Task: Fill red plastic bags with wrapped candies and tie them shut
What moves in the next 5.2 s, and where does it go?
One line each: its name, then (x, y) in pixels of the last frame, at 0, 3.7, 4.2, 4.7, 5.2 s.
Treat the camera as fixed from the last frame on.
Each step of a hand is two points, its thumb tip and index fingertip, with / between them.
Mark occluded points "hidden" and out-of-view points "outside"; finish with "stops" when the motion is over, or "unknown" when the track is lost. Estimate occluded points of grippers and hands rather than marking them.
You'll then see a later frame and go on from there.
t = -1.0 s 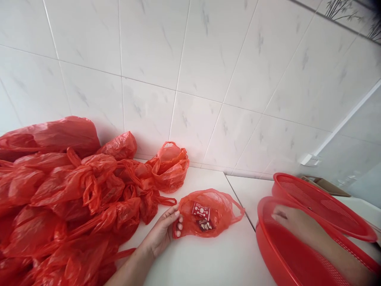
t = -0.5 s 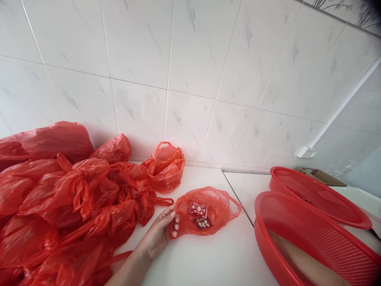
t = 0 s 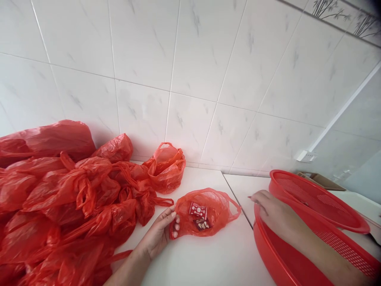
small dark wrapped candy: (251, 198) (199, 198) (199, 198) (199, 198) (203, 198)
red and gold wrapped candy: hidden (274, 222) (206, 209) (204, 215) hidden
left hand: (177, 213)/(178, 208) (177, 214)/(177, 208) (177, 215)/(177, 208) (178, 215)/(177, 207) (171, 198)/(168, 189)
right hand: (265, 208)/(253, 204) (268, 220)/(268, 213) (219, 207)/(224, 196) (231, 198)/(230, 199) (241, 181)/(241, 186)

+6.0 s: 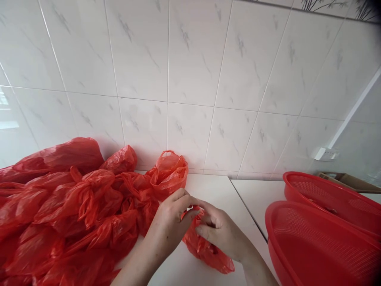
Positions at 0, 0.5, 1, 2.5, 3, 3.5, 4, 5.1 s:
red plastic bag: (205, 242) (206, 240) (206, 238) (205, 235) (210, 222) (211, 222) (216, 227) (133, 207)
left hand: (194, 210)/(203, 210) (202, 224)/(206, 216) (191, 211)/(193, 219) (189, 209)/(193, 218) (172, 220)/(173, 227) (177, 213)/(178, 215) (201, 234)/(206, 212) (147, 191)/(153, 185)
right hand: (199, 226)/(191, 205) (200, 204)/(204, 220) (211, 202)/(195, 213) (208, 202)/(204, 199) (231, 208)/(230, 201) (232, 204)/(231, 202) (232, 202)/(231, 206) (229, 203)/(228, 207)

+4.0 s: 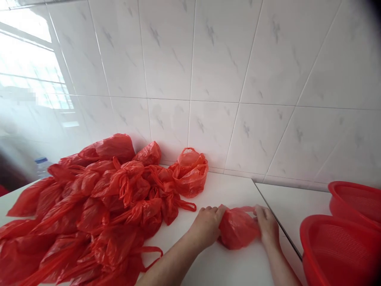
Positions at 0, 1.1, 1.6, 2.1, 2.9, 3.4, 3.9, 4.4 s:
red plastic bag: (238, 227) (160, 194) (162, 186) stops
red plastic bag: hidden hidden hidden (189, 168) (224, 217) (229, 222) (235, 208) (224, 204)
left hand: (220, 232)/(226, 211) (171, 183)/(176, 178) (190, 166)/(189, 159) (192, 165)/(190, 163) (223, 216)/(229, 215) (212, 221)/(219, 213) (205, 213)/(207, 219) (187, 194)/(186, 196)
right hand: (256, 205)/(255, 210) (252, 207)/(251, 210) (252, 206)/(250, 211) (248, 207)/(247, 211) (237, 203)/(228, 212) (231, 209)/(225, 209) (243, 208)/(241, 213) (255, 204)/(254, 205)

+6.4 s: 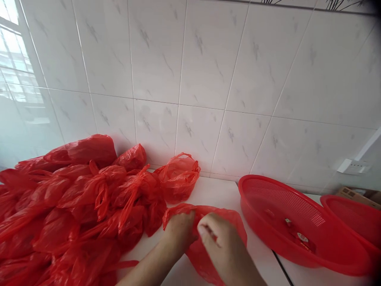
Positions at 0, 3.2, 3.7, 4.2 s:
red plastic bag: (208, 234) (192, 233) stops
red snack packet with round logo: (303, 239) hidden hidden (295, 248)

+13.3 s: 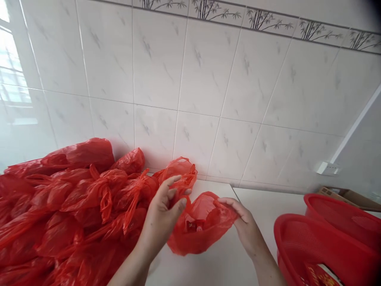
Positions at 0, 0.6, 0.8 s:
red plastic bag: (199, 226) (204, 239) (204, 235)
left hand: (187, 200)/(182, 181) (199, 210)/(206, 207) (198, 201)/(201, 190)
right hand: (225, 210)/(218, 204) (209, 223)/(205, 197) (227, 191)/(220, 202)

